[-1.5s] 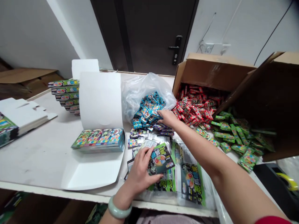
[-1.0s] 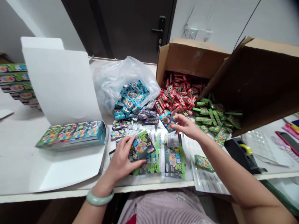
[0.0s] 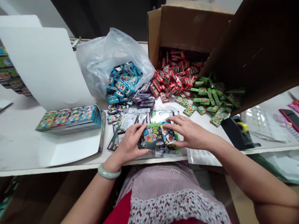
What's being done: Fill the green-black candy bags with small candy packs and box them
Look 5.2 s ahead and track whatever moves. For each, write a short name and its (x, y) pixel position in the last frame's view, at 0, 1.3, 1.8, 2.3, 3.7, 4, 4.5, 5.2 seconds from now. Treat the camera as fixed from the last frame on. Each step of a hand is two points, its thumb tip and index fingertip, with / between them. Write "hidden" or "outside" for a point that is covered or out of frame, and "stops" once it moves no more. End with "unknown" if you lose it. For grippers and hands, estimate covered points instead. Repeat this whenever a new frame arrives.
green-black candy bag: (150, 137) (158, 152) (154, 157) (149, 158) (168, 149) (164, 154) (154, 153) (51, 110)
blue candy pack: (168, 134) (161, 130) (156, 136) (154, 139) hidden hidden hidden hidden
left hand: (150, 148)/(147, 124) (152, 147)/(150, 129) (149, 137)/(151, 135) (148, 138)/(149, 141) (153, 133)/(154, 131) (156, 135)/(157, 135) (157, 135)/(154, 134) (52, 120)/(53, 109)
right hand: (174, 141)/(164, 127) (168, 138)/(169, 128) (164, 138)/(166, 136) (161, 141)/(163, 142) (208, 126)/(208, 127) (165, 131)/(167, 133) (157, 131)/(158, 131) (164, 126)/(163, 125)

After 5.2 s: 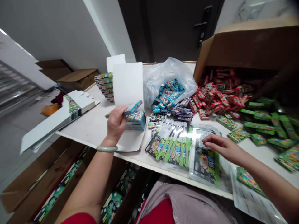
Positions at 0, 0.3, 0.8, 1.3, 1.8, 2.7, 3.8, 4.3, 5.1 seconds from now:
green-black candy bag: (206, 159) (206, 159) (206, 156) (223, 143) (198, 141) (197, 141) (208, 167) (203, 166) (212, 179)
left hand: (125, 116)/(127, 109) (139, 124)/(139, 114) (202, 168)/(200, 143) (204, 138)/(209, 135) (188, 137)/(188, 131) (191, 139)/(191, 136) (197, 146)/(196, 143) (191, 142)/(186, 132) (197, 146)/(197, 144)
right hand: (205, 143)/(204, 142) (212, 139)/(209, 133) (204, 142)/(204, 133) (237, 145)/(230, 142) (211, 132)/(210, 121) (201, 149)/(202, 148) (208, 150)/(214, 152) (206, 179)/(206, 174) (219, 152)/(219, 149)

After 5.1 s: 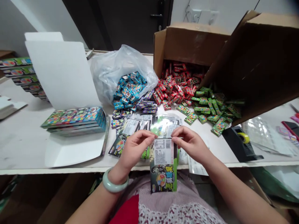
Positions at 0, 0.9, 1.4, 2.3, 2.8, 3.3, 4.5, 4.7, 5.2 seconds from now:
green-black candy bag: (164, 165) (162, 165) (165, 163) (165, 161) (161, 161) (161, 161) (152, 134) (154, 133) (161, 132)
green candy pack: hidden hidden hidden hidden hidden hidden (197, 117) (192, 116) (184, 124)
left hand: (154, 138)/(155, 137) (154, 145)/(155, 145) (154, 139)/(154, 139) (158, 137)/(157, 137) (155, 137)/(156, 140) (159, 141)/(156, 138) (139, 134)/(133, 127) (148, 139)/(146, 126) (156, 141)/(158, 120)
right hand: (172, 139)/(173, 136) (170, 145)/(168, 143) (170, 140)/(168, 139) (203, 130)/(203, 131) (160, 135)/(163, 137) (158, 137)/(160, 135) (196, 114)/(194, 111) (195, 112)/(192, 110) (189, 120)/(190, 117)

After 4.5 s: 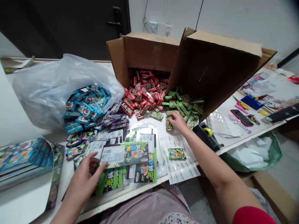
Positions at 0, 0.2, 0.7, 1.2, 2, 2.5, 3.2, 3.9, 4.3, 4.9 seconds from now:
green-black candy bag: (124, 154) (125, 154) (131, 152) (128, 157) (110, 158) (111, 159) (112, 161) (120, 161) (125, 165) (125, 166)
green candy pack: (170, 123) (165, 123) (154, 137) (142, 142) hidden hidden hidden hidden hidden hidden
red candy pack: hidden hidden hidden hidden (142, 112) (150, 125) (148, 144) (145, 142) (142, 158) (143, 158)
left hand: (105, 162)/(97, 153) (118, 164)/(114, 148) (128, 164)/(125, 139) (128, 171)/(120, 145) (111, 169)/(101, 146) (113, 171)/(103, 147) (115, 173)/(105, 149) (120, 176)/(112, 150) (124, 181)/(117, 152) (123, 185)/(120, 153)
right hand: (168, 119)/(166, 117) (166, 118)/(163, 117) (157, 132)/(159, 128) (142, 142)/(142, 136) (146, 113)/(144, 110) (153, 123)/(155, 125) (134, 137)/(145, 135) (149, 153)/(138, 134) (146, 167)/(135, 147) (148, 166)/(134, 148)

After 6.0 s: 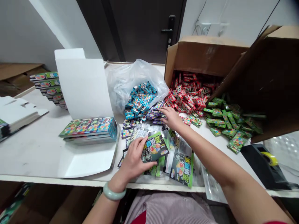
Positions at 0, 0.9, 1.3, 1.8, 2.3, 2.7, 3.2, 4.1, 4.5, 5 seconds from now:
green-black candy bag: (154, 148) (155, 150) (157, 150) (163, 154) (158, 152) (144, 151) (142, 149) (162, 153) (167, 157) (166, 154)
purple candy pack: (160, 114) (187, 141) (185, 146) (181, 152) hidden hidden hidden hidden hidden hidden
blue candy pack: hidden hidden hidden hidden hidden (137, 104) (149, 110) (190, 142) (184, 154) (179, 148)
left hand: (154, 162)/(149, 137) (156, 163)/(152, 138) (157, 163)/(153, 139) (162, 168)/(160, 141) (158, 168)/(152, 140) (145, 169)/(136, 140) (143, 163)/(135, 138) (161, 165)/(158, 140) (165, 173)/(163, 144) (166, 168)/(161, 143)
right hand: (162, 120)/(160, 114) (191, 144)/(187, 140) (187, 157)/(182, 140) (184, 164)/(176, 143) (169, 149)/(164, 140) (136, 106)/(138, 100) (153, 110)/(152, 107) (190, 152)/(187, 132) (189, 166)/(179, 147) (181, 166)/(177, 143)

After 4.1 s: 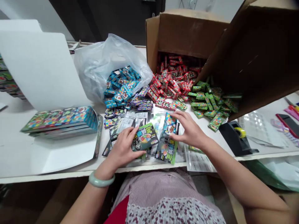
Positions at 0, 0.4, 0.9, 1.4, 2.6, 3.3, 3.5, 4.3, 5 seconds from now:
green-black candy bag: (144, 138) (148, 141) (147, 139) (157, 153) (151, 163) (154, 158) (154, 158) (155, 160) (151, 164)
blue candy pack: (170, 125) (165, 137) (159, 132) (158, 129) (151, 142) hidden hidden hidden hidden
left hand: (143, 150)/(139, 127) (147, 156)/(144, 130) (148, 152)/(142, 129) (149, 147)/(143, 127) (145, 141)/(146, 143) (144, 141)/(145, 140) (147, 141)/(147, 139) (149, 140)/(149, 141) (151, 158)/(152, 147)
right hand: (170, 134)/(167, 116) (169, 147)/(160, 131) (161, 148)/(157, 127) (168, 136)/(170, 127) (155, 141)/(159, 143) (193, 126)/(190, 125) (192, 129)/(190, 127) (152, 137)/(157, 139) (151, 142)/(153, 143)

